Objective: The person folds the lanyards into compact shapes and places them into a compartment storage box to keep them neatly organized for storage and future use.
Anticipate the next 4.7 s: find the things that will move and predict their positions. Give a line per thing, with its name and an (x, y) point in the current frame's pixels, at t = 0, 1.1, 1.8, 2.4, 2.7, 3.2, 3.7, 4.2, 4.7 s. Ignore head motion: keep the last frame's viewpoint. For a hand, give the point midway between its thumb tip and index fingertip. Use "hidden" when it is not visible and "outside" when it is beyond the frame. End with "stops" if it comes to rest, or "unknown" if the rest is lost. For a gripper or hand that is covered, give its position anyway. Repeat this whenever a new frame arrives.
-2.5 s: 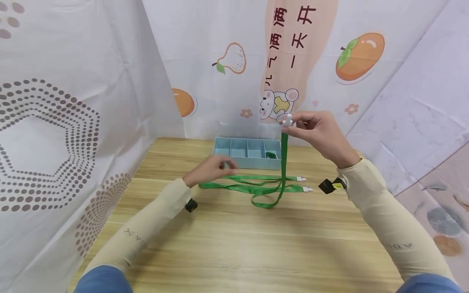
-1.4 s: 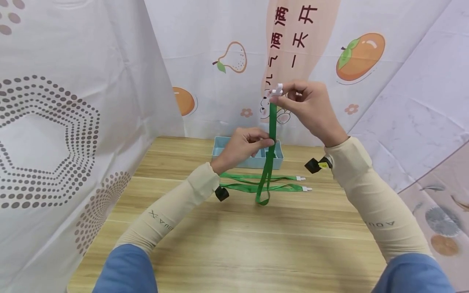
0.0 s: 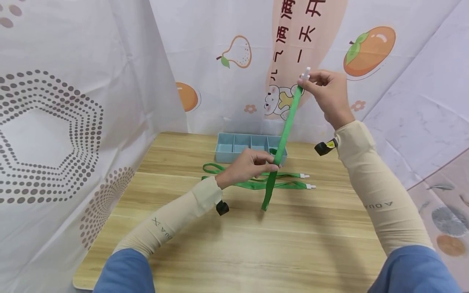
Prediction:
green lanyard with white clip: (282, 144) (266, 163) (265, 159) (263, 160) (270, 151) (275, 149) (273, 144) (270, 144) (272, 140)
left hand: (278, 169) (274, 146) (270, 140) (266, 146) (268, 154) (273, 167) (269, 169) (267, 165) (266, 169)
right hand: (299, 78) (276, 149) (268, 133) (268, 132) (272, 123) (278, 113) (278, 110) (278, 113) (278, 108)

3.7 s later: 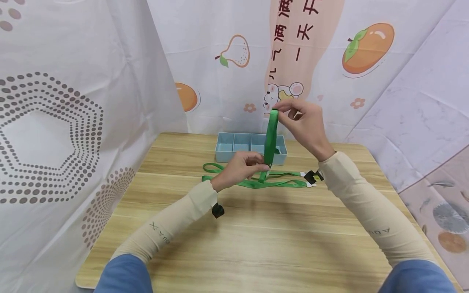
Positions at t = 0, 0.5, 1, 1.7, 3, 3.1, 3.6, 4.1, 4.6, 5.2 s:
green lanyard with white clip: (270, 142) (268, 143) (270, 139) (273, 141) (275, 148) (275, 148) (273, 154) (259, 169) (262, 164) (265, 158)
right hand: (275, 109) (275, 112) (275, 106) (276, 107) (286, 112) (287, 115) (283, 138) (269, 168) (262, 160) (268, 150)

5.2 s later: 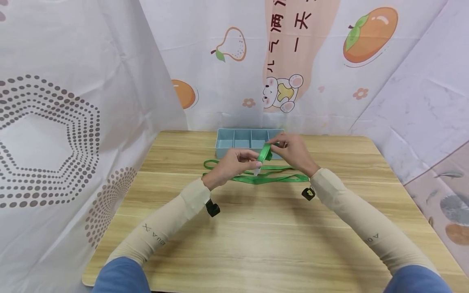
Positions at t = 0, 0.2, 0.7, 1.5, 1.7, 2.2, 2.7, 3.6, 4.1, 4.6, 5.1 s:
green lanyard with white clip: (264, 154) (266, 148) (264, 146) (266, 140) (267, 138) (266, 142) (264, 144) (262, 149) (261, 155) stops
right hand: (267, 145) (269, 140) (264, 134) (270, 124) (271, 124) (269, 127) (266, 135) (261, 146) (264, 150) stops

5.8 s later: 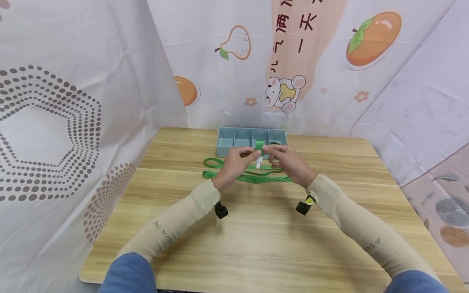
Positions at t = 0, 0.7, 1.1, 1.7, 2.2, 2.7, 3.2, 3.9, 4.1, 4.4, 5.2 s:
green lanyard with white clip: (259, 150) (260, 154) (261, 158) (263, 159) (263, 160) (265, 147) (264, 137) (261, 132) (260, 134) (259, 138) (256, 143)
left hand: (260, 153) (258, 160) (236, 148) (213, 144) stops
right hand: (262, 148) (259, 153) (260, 158) (261, 160) (261, 160) (263, 148) (262, 136) (260, 133) (259, 136) (258, 140) (257, 145)

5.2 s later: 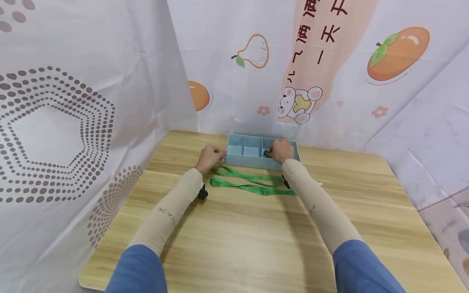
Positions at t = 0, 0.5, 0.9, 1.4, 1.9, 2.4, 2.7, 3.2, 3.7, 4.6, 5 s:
left hand: (224, 154) (225, 154) (224, 154) (224, 154) (225, 154) (224, 154) (224, 155) (230, 177) (226, 191) (219, 180) (209, 171)
right hand: (268, 154) (270, 155) (269, 156) (267, 154) (274, 148) (279, 160) (284, 165) (286, 184) (290, 192) (313, 193) (316, 191)

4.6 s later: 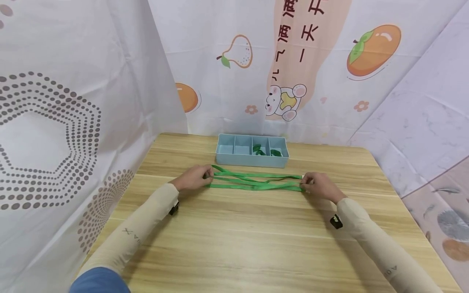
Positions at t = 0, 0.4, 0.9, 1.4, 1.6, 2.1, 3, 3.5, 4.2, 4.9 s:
green lanyard with white clip: (258, 186) (255, 181) (250, 177) (253, 174) (254, 173) (256, 168) (268, 168) (277, 167) (277, 154) (273, 145)
left hand: (210, 179) (199, 170) (194, 161) (196, 165) (196, 165) (195, 168) (218, 182) (279, 137) (280, 130) (275, 146)
right hand: (302, 188) (304, 186) (301, 191) (302, 181) (303, 178) (310, 170) (302, 127) (282, 124) (276, 111) (277, 91)

